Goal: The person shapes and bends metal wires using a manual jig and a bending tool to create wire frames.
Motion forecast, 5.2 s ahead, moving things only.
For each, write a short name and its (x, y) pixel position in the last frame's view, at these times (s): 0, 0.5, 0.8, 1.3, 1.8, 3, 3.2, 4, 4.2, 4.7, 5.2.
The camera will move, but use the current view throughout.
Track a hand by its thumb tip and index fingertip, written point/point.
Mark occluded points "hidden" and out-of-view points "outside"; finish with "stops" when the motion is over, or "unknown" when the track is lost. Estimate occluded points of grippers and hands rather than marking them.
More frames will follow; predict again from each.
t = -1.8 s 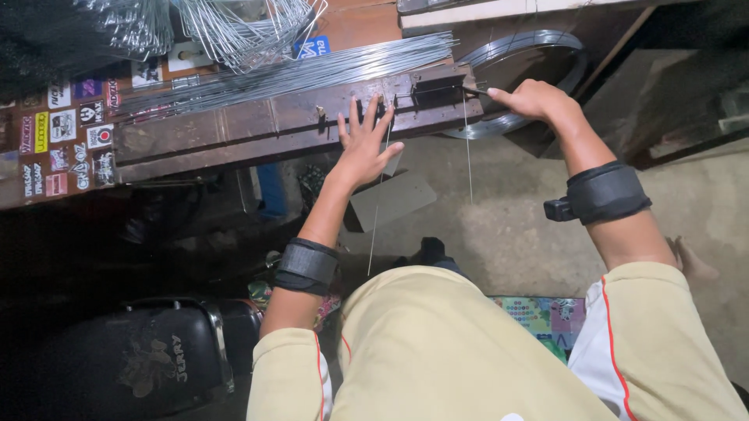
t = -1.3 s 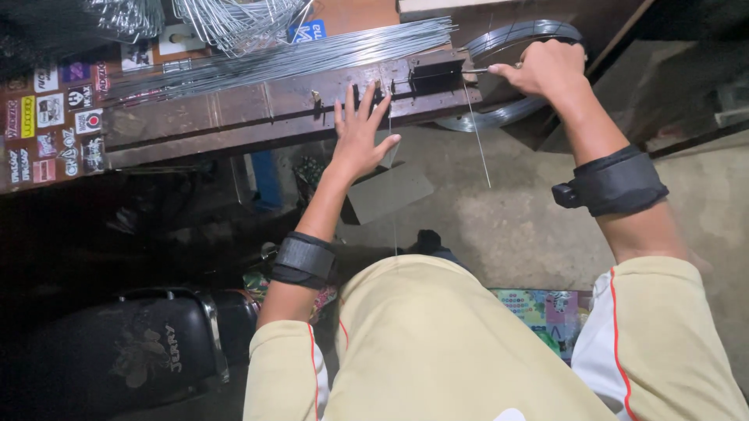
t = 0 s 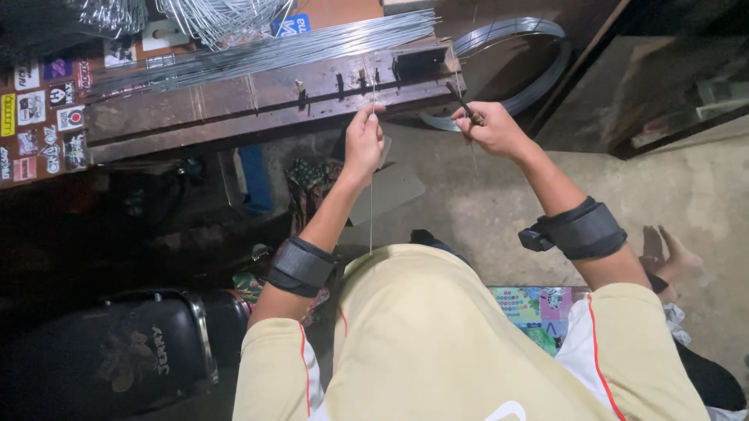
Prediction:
metal wire-bending tool: (466, 108) (475, 84) (476, 87) (461, 89) (468, 41) (462, 34) (464, 36) (477, 43) (498, 41) (504, 53) (479, 37)
U-shaped bent metal wire: (412, 57) (394, 32) (398, 40) (364, 105) (347, 109) (347, 115) (347, 115) (349, 119) (350, 119) (354, 121) (356, 121)
left hand: (374, 115)/(385, 110) (370, 112)/(377, 105) (369, 112)/(368, 98) (354, 118)/(356, 109) (349, 131)/(340, 95) (349, 112)/(340, 82) (349, 114)/(341, 81) (363, 142)/(340, 84) (365, 145)/(342, 85) (359, 170)/(343, 84) (362, 170)/(344, 85)
right hand: (461, 121)/(454, 120) (456, 104)/(456, 98) (456, 113)/(451, 97) (451, 111)/(454, 104) (466, 62)/(469, 59) (461, 62)/(461, 61) (460, 60)/(461, 60) (473, 66)/(472, 47) (500, 60)/(505, 50) (509, 53)/(546, 35) (482, 39)/(500, 8)

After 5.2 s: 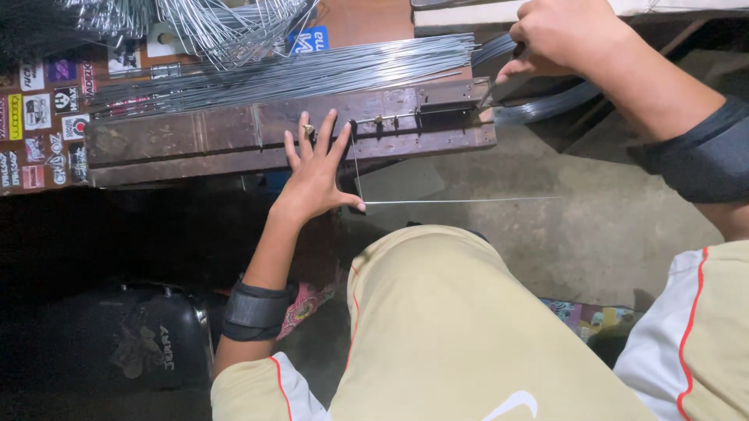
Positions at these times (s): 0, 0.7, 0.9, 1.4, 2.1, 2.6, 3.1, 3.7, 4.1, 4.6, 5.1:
metal wire-bending tool: (501, 77) (486, 78) (489, 78) (491, 89) (500, 94) (507, 101) (507, 114) (504, 111) (505, 119) (509, 120) (511, 115)
right hand: (504, 80)/(529, 46) (489, 78)/(491, 49) (495, 76)/(498, 43) (499, 84)/(512, 48) (507, 95)/(530, 75) (514, 102)/(555, 104) (513, 116)/(553, 135) (511, 112)/(552, 127) (509, 122)/(550, 148) (510, 123)/(542, 134) (512, 126)/(545, 127)

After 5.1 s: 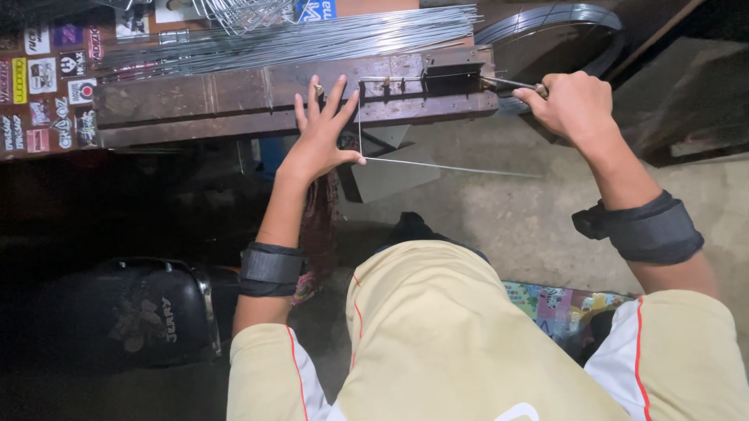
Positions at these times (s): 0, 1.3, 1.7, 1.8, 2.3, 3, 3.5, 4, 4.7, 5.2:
metal wire-bending tool: (516, 84) (512, 85) (515, 86) (514, 84) (514, 83) (517, 81) (515, 79) (511, 71) (515, 127) (551, 87)
U-shaped bent metal wire: (359, 119) (356, 118) (356, 118) (357, 117) (356, 118) (358, 118) (360, 119) (358, 121) (350, 106) (340, 74)
left hand: (362, 169)/(357, 94) (360, 167)/(355, 93) (360, 168)/(354, 93) (360, 168)/(354, 93) (360, 167)/(354, 93) (361, 167)/(355, 93) (365, 168)/(356, 95) (363, 170)/(354, 98) (365, 151)/(346, 87) (375, 137)/(342, 74)
right hand: (517, 94)/(548, 96) (516, 97)/(543, 108) (516, 96)/(546, 107) (516, 95)/(545, 106) (519, 93)/(546, 102) (524, 89)/(547, 101) (524, 84)/(556, 99) (521, 74)/(558, 71) (546, 126)/(539, 117) (584, 73)/(583, 79)

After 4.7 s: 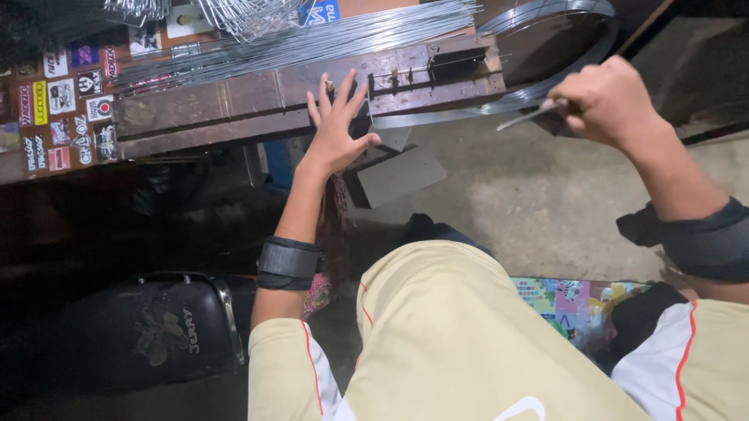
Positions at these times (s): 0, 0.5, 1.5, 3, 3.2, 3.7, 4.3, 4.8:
metal wire-bending tool: (532, 115) (570, 72) (510, 44) (518, 46) (533, 41) (526, 37) (509, 42) (499, 34)
U-shaped bent metal wire: (370, 103) (364, 71) (375, 110) (375, 118) stops
left hand: (387, 146)/(366, 85) (397, 131)/(365, 71) (380, 157)/(358, 84) (380, 166)/(366, 81) stops
right hand: (563, 112)/(557, 103) (602, 55)/(602, 62) (525, 45)/(541, 49) (526, 51)/(535, 46) (548, 60)/(545, 32) (548, 45)/(562, 27) (524, 33)/(545, 9) (508, 26)/outside

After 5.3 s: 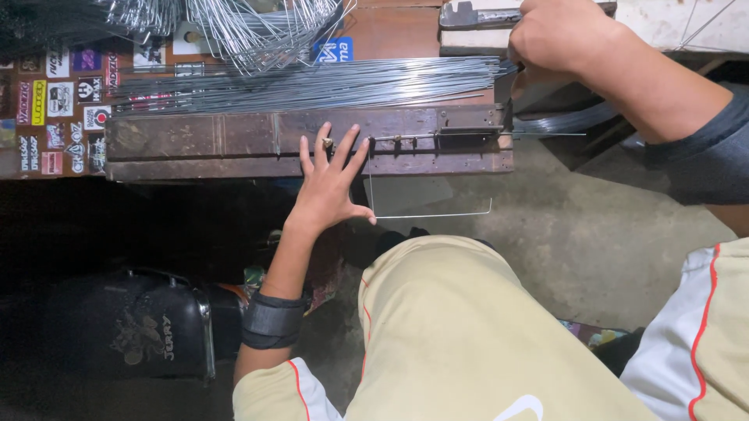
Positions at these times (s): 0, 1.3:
metal wire-bending tool: (513, 91) (518, 110)
right hand: (520, 94)/(528, 66) (532, 101)/(546, 74)

